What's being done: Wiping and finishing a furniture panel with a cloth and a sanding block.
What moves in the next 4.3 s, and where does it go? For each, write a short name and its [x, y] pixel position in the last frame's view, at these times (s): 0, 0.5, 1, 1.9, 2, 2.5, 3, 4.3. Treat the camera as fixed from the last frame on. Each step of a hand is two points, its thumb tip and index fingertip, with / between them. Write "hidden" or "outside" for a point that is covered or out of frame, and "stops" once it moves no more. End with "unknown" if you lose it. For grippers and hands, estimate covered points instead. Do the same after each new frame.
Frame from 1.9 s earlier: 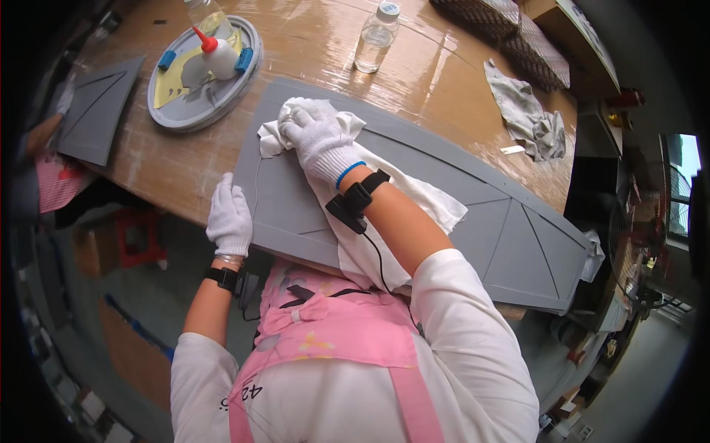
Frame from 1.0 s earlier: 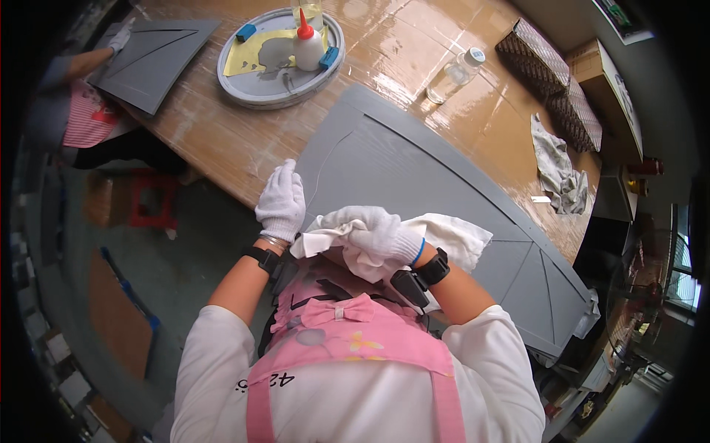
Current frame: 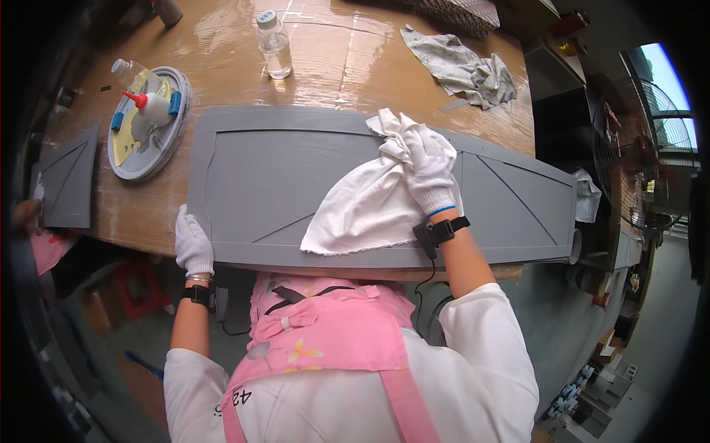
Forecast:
white wiping cloth: [377, 190] [388, 225] [443, 221] [308, 201] [239, 221] [366, 235] [380, 236] [352, 230]
left hand: [190, 214]/[184, 205] [179, 213]/[174, 204] [183, 211]/[176, 202] [201, 241]/[194, 224] [200, 241]/[196, 226] [198, 252]/[193, 237] [196, 257]/[192, 239] [285, 303]/[288, 288]
right hand: [403, 159]/[406, 135] [361, 239]/[347, 224] [431, 220]/[448, 189] [294, 191]/[302, 158] [247, 244]/[237, 219] [375, 241]/[370, 213] [375, 241]/[382, 223] [368, 236]/[362, 210]

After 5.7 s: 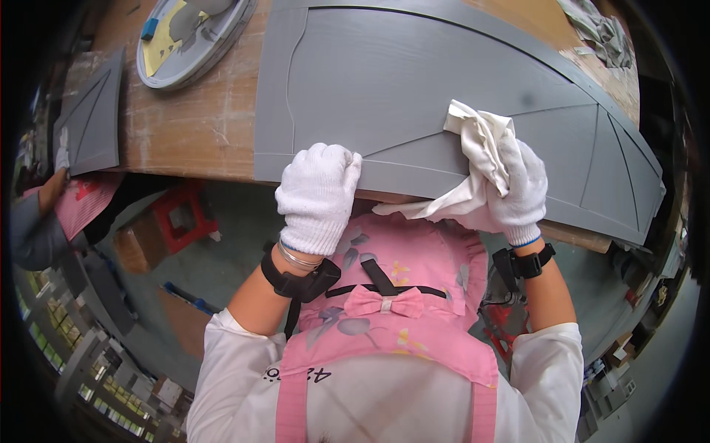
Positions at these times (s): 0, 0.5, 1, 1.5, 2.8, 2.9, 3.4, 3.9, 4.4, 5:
white wiping cloth: [483, 161] [486, 158] [483, 163] [472, 187] [596, 199] [615, 203] [615, 192] [617, 187] [609, 181] [617, 187]
left hand: [361, 161]/[348, 168] [347, 194]/[336, 150] [321, 208]/[310, 170] [299, 184]/[267, 161] [535, 178]/[543, 145] [538, 179]/[547, 146] [543, 187]/[553, 153] [550, 185]/[558, 153] stops
right hand: [492, 170]/[504, 137] [497, 167]/[508, 135] [495, 164]/[506, 133] [484, 189]/[497, 165] [613, 181]/[615, 166] [638, 200]/[642, 182] [629, 189]/[629, 175] [633, 171]/[630, 152] [628, 150]/[624, 137] [633, 169]/[631, 161]

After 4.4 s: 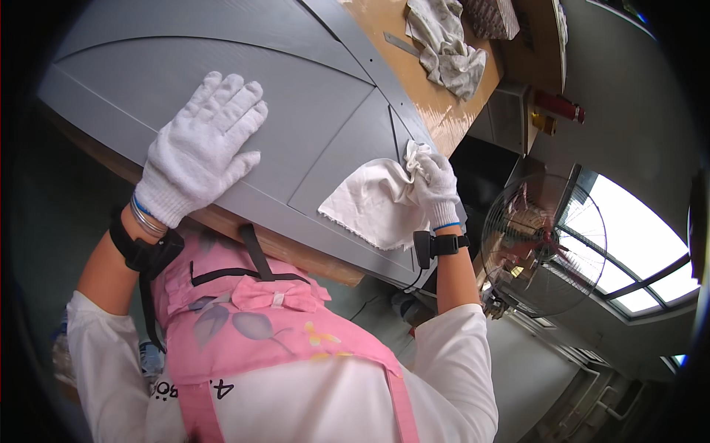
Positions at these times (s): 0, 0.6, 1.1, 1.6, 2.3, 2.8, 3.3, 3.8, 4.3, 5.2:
white wiping cloth: [377, 202] [390, 212] [382, 206] [438, 235] [417, 211] [404, 187] [413, 275] [321, 301] [323, 316] [441, 276]
long gray furniture panel: [333, 150] [333, 150] [333, 150] [333, 150] [333, 150] [333, 150] [333, 150] [324, 129] [362, 168] [399, 176]
left hand: [240, 152]/[260, 105] [236, 151]/[256, 105] [236, 148]/[257, 105] [233, 145]/[253, 102] [231, 146]/[254, 102] [234, 145]/[254, 103] [229, 138]/[248, 100] [211, 182]/[246, 149] [203, 183]/[280, 163] [185, 207]/[261, 175]
right hand: [418, 173]/[418, 158] [422, 198]/[421, 188] [419, 185]/[420, 173] [467, 219]/[475, 218] [421, 171]/[432, 169] [405, 165]/[417, 157] [443, 274]/[437, 269] [344, 292]/[336, 288] [354, 307]/[342, 290] [452, 257]/[454, 253]

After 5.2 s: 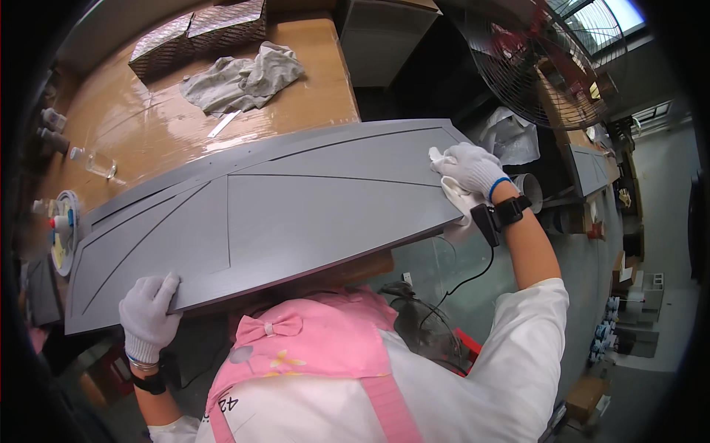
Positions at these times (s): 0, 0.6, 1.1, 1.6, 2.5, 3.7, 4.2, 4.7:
white wiping cloth: [455, 190] [414, 186] [356, 206] [506, 171] [386, 205] [360, 207] [334, 205] [186, 260]
long gray furniture panel: [216, 219] [223, 233] [227, 238] [227, 240] [224, 239] [262, 231] [276, 207] [281, 225]
left hand: [173, 307]/[175, 278] [176, 309]/[179, 283] [184, 312]/[189, 286] [196, 315]/[203, 285] [215, 311]/[218, 283] [234, 315]/[227, 287] [165, 326]/[141, 309] [117, 321]/[100, 315]
right hand: [437, 168]/[447, 160] [397, 184]/[405, 177] [360, 224]/[351, 212] [538, 143]/[536, 132] [362, 216]/[361, 210] [364, 210]/[379, 171] [335, 196]/[343, 162] [191, 275]/[178, 240]

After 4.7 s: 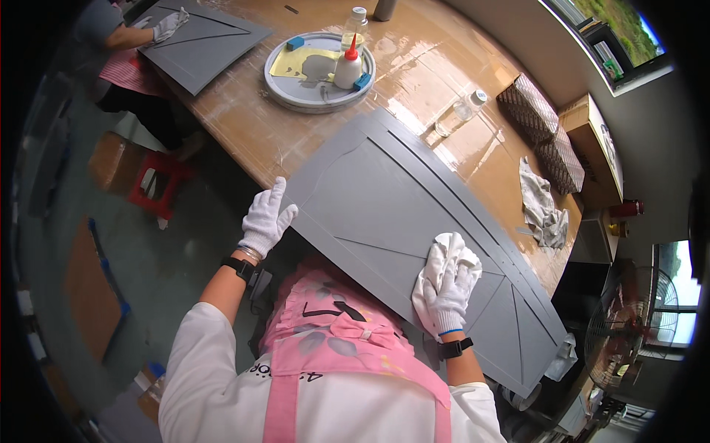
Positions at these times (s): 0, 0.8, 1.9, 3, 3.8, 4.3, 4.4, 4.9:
white wiping cloth: [442, 275] [501, 165] stops
blue sanding block: [363, 81] [363, 81] [371, 88] [319, 75] [311, 80] [318, 81] stops
left hand: [294, 209]/[279, 178] [284, 198]/[281, 188] [260, 160]/[271, 160] [265, 153]/[277, 160] [267, 154]/[279, 161] [266, 153]/[279, 159] stops
right hand: [430, 285]/[456, 260] [518, 172]/[529, 163] [367, 98]/[380, 98] [333, 86]/[339, 71] [329, 85]/[326, 72] [333, 90]/[333, 76] stops

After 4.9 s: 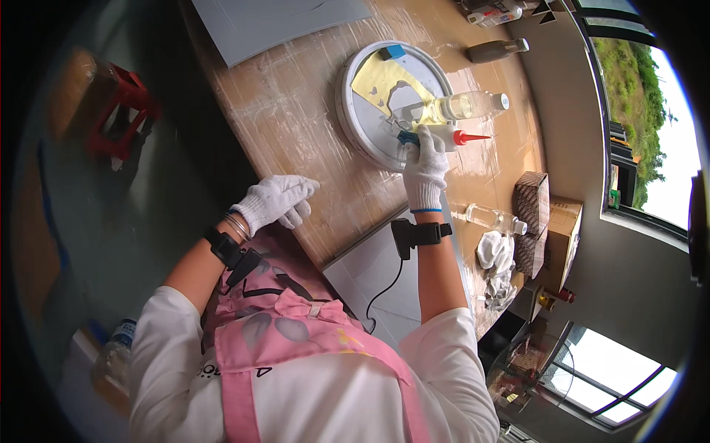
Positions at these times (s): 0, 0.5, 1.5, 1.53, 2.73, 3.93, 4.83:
blue sanding block: [408, 138] [395, 207] [334, 252] [330, 253] [312, 258] [345, 242] [395, 207]
left hand: [306, 185]/[312, 187] [294, 252]/[296, 245] [346, 275]/[342, 274] [346, 275]/[343, 274] [350, 275]/[346, 279] [345, 274]/[345, 274] [339, 280]/[336, 280]
right hand: [407, 144]/[414, 125] [408, 209]/[399, 193] [343, 253]/[328, 234] [339, 254]/[321, 237] [322, 256]/[297, 251] [353, 244]/[333, 229] [399, 207]/[389, 192]

